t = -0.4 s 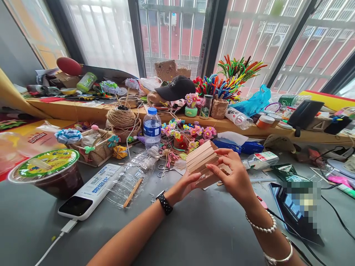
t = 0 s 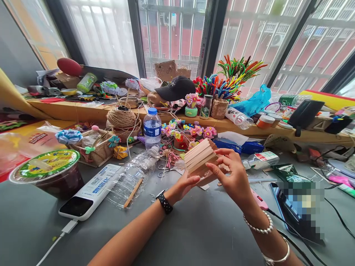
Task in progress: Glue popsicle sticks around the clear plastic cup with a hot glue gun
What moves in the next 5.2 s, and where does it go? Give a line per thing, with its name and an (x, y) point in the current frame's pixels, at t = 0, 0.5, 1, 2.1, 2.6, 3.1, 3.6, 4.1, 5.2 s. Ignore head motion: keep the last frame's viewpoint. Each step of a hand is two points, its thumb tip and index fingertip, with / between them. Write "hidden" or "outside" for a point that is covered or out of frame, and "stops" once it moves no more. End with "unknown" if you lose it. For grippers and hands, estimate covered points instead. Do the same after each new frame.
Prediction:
plastic cup covered in popsicle sticks: (203, 163) (203, 162) (204, 164) (197, 157) (195, 156) (198, 164) (201, 168) (217, 170) (210, 161)
left hand: (201, 177)/(208, 162) (196, 169)/(205, 161) (196, 168)/(206, 163) (185, 159)/(197, 154) (177, 156)/(202, 157) (176, 161)/(206, 161) (178, 164)/(212, 166) (190, 167)/(226, 169) (187, 180)/(200, 153)
right hand: (209, 165)/(214, 169) (207, 165)/(212, 169) (207, 166)/(211, 169) (222, 162)/(212, 152) (217, 167)/(210, 154) (229, 161)/(221, 150) (233, 159)/(220, 143) (249, 150)/(215, 154) (242, 151)/(221, 144)

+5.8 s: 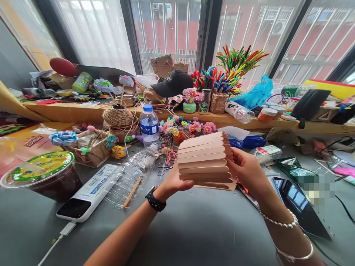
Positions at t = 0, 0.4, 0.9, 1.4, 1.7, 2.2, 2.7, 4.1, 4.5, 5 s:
plastic cup covered in popsicle sticks: (206, 161) (203, 158) (211, 175) (208, 166) (203, 157) (192, 151) (193, 153) (197, 156) stops
left hand: (194, 180)/(196, 148) (182, 161)/(200, 156) (189, 174)/(206, 167) (203, 180)/(197, 147) (202, 176)/(185, 143) (173, 151)/(202, 154) (172, 152)/(204, 157) (178, 154)/(210, 163) (177, 154)/(210, 164) (187, 158)/(199, 155)
right hand: (221, 157)/(217, 155) (220, 156)/(217, 154) (224, 159)/(219, 160) (226, 154)/(223, 145) (222, 153)/(213, 154) (223, 152)/(217, 143) (211, 161)/(211, 141) (206, 161)/(206, 146) (210, 160)/(209, 144) (202, 168)/(207, 144)

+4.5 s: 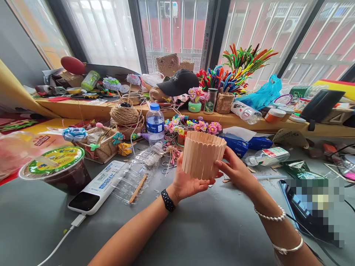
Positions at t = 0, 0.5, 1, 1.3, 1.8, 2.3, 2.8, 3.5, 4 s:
plastic cup covered in popsicle sticks: (203, 156) (202, 155) (206, 158) (211, 158) (209, 160) (204, 158) (206, 164) (201, 168) (201, 168)
left hand: (183, 152)/(215, 164) (193, 157)/(204, 154) unknown
right hand: (216, 160)/(215, 143) (208, 168)/(213, 143) (218, 154)/(219, 143) (216, 157)/(221, 142) (218, 161)/(213, 153) (212, 162)/(205, 151) (209, 164)/(202, 161) (197, 149)/(197, 166) (192, 157)/(191, 155)

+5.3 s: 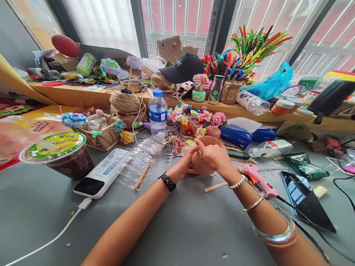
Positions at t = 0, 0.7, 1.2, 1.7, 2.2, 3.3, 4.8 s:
plastic cup covered in popsicle sticks: (205, 157) (205, 149) (203, 137) (205, 138) (200, 145) (184, 160) (184, 160)
wooden popsicle stick: (216, 186) (216, 186) (216, 186) (216, 186) (216, 186) (216, 186) (227, 173)
pink hot glue gun: (257, 178) (257, 178) (257, 178) (257, 178) (257, 178) (250, 172) (258, 166)
left hand: (198, 145)/(204, 153) (193, 140)/(204, 148) (184, 127)/(203, 135) (182, 124)/(203, 137) (206, 152)/(194, 128) (195, 177)/(199, 155) (223, 176)/(219, 181)
right hand: (195, 149)/(197, 143) (214, 146)/(212, 143) (206, 162)/(225, 124) (208, 164)/(219, 127) (208, 163)/(207, 140) (247, 177)/(254, 174) (259, 174)/(264, 166)

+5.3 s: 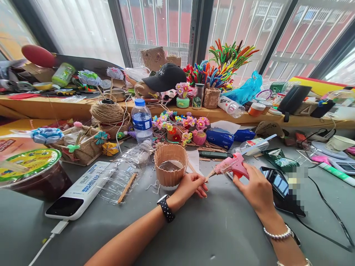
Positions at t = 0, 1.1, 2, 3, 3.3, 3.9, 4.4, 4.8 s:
right hand: (235, 173)/(240, 164) (236, 173)/(239, 164) (238, 172)/(240, 163) (240, 172)/(242, 162) (241, 172)/(242, 162) (242, 171)/(243, 162) stops

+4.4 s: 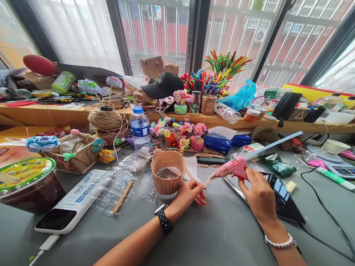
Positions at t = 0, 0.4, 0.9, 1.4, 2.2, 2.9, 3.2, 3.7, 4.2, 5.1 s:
pink hot glue gun: (234, 168) (235, 168) (236, 168) (237, 167) (241, 166) stops
right hand: (242, 178)/(242, 167) (243, 177)/(243, 166) (244, 176)/(244, 167) (245, 176)/(245, 167) (248, 176)/(249, 168) stops

